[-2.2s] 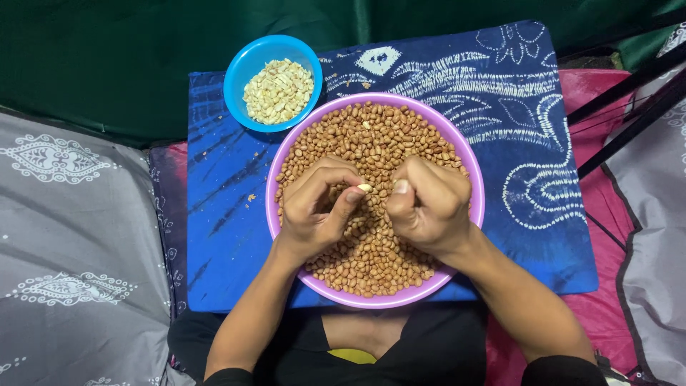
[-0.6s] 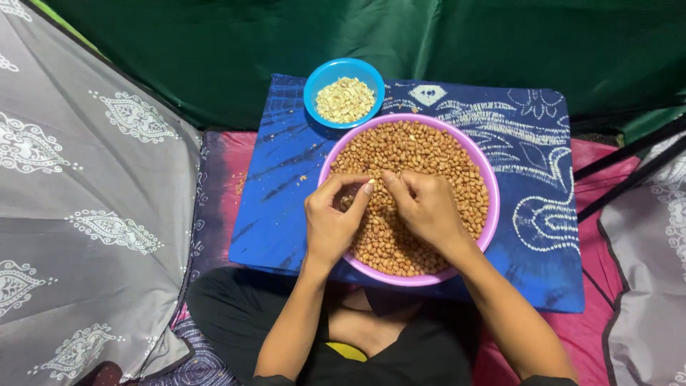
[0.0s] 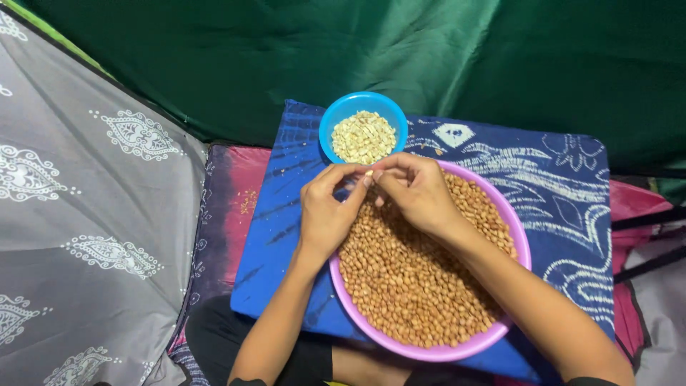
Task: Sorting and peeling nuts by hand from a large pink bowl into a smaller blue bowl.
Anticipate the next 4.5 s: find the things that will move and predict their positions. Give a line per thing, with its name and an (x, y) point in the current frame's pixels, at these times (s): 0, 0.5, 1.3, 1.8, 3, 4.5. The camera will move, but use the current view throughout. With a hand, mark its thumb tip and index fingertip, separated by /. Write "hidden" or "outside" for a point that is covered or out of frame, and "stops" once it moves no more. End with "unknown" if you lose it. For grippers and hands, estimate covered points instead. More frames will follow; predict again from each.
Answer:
left hand: (368, 179)/(367, 172) (358, 180)/(343, 215) (397, 262)/(398, 214) (406, 260)/(411, 210) (399, 248)/(421, 222) (406, 276)/(422, 247)
right hand: (377, 176)/(370, 169) (403, 147)/(412, 177) (443, 251)/(442, 202) (441, 250)/(441, 215) (473, 265)/(475, 251) (455, 271)/(442, 254)

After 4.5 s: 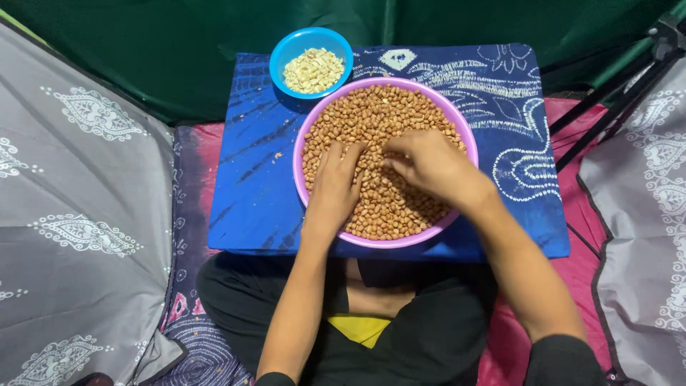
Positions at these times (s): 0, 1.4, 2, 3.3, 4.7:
left hand: (358, 178)/(366, 147) (369, 156)/(379, 138) (366, 186)/(363, 172) (362, 188)/(368, 178) (380, 144)/(381, 131)
right hand: (395, 165)/(385, 154) (395, 175)/(400, 170) (396, 168)/(412, 167) (389, 196)/(392, 193) (398, 150)/(390, 137)

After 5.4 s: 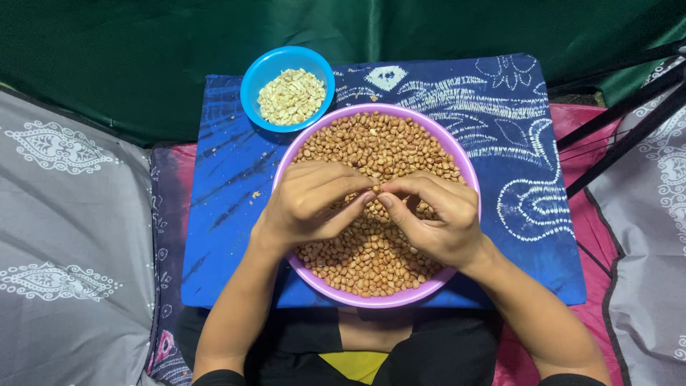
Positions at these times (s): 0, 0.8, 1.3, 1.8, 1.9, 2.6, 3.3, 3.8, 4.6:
left hand: (367, 193)/(374, 183) (370, 201)/(377, 191) (366, 190)/(377, 188) (367, 191)/(378, 191) (368, 189)/(380, 190) (364, 205)/(361, 204) (348, 217)/(361, 193) (347, 214)/(363, 199) (361, 205)/(369, 195)
right hand: (387, 194)/(384, 189) (389, 194)/(389, 195) (391, 194)/(390, 193) (390, 192)/(390, 195) (393, 192)/(389, 195) (389, 188)/(390, 194) (395, 198)/(387, 183) (377, 237)/(371, 233) (392, 195)/(385, 207)

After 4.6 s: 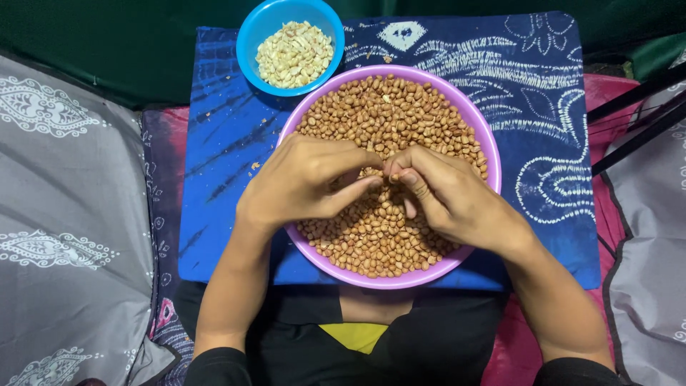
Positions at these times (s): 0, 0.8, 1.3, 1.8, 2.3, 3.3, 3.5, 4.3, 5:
left hand: (368, 181)/(377, 169) (374, 181)/(374, 176) (379, 179)/(388, 179) (388, 180)/(391, 174) (385, 171)/(395, 159) (380, 166)/(392, 162) (356, 139)/(356, 138) (352, 162)/(356, 158) (380, 177)/(391, 173)
right hand: (403, 170)/(393, 183) (402, 177)/(396, 172) (403, 177)/(401, 179) (405, 176)/(403, 177) (404, 166)/(404, 164) (404, 167)/(397, 167) (452, 118)/(438, 139) (389, 164)/(379, 155) (398, 182)/(395, 177)

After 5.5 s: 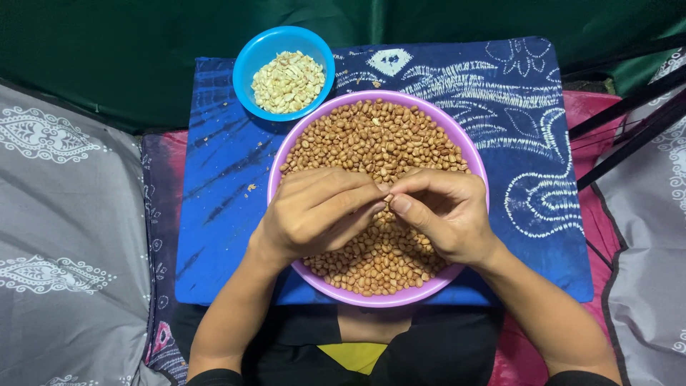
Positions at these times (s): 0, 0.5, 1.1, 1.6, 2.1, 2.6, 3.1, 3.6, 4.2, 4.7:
brown-skinned peanut: (387, 196) (386, 199) (389, 189) (386, 190) (387, 191) (387, 183) (387, 181) (391, 179) (392, 186) (390, 196)
left hand: (373, 202)/(383, 193) (371, 203)/(380, 195) (376, 203)/(382, 190) (374, 186)/(378, 181) (370, 180)/(381, 180) (369, 179)/(378, 177) (372, 179)/(375, 178) (384, 185)/(379, 178) (375, 183)/(387, 177) (370, 190)/(386, 192)
right hand: (396, 200)/(387, 201) (399, 207)/(393, 203) (400, 194)/(397, 187) (396, 190)/(394, 188) (396, 189)/(395, 185) (400, 185)/(397, 183) (397, 181)/(395, 181) (397, 181)/(395, 179) (410, 183)/(395, 182) (403, 194)/(400, 196)

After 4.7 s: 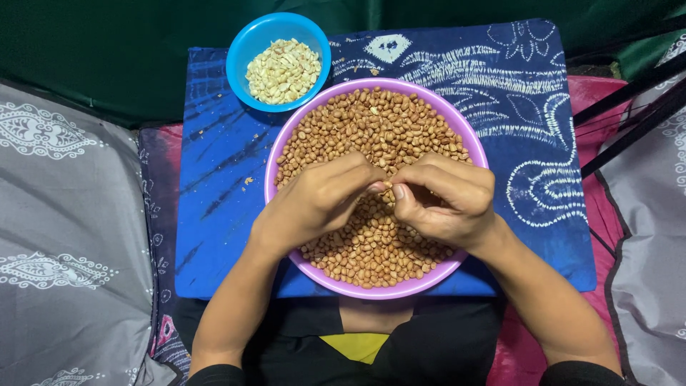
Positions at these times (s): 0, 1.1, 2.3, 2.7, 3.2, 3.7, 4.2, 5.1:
left hand: (367, 179)/(383, 181) (368, 185)/(388, 188) (377, 179)/(387, 166) (383, 177)/(392, 171) (380, 178)/(384, 180) (383, 177)/(383, 182) (385, 184)/(393, 175) (385, 171)/(386, 172)
right hand: (400, 182)/(397, 184) (399, 179)/(393, 189) (396, 175)/(397, 172) (400, 178)/(399, 176) (398, 179)/(396, 178) (399, 176)/(392, 172) (419, 176)/(412, 194) (395, 174)/(396, 175)

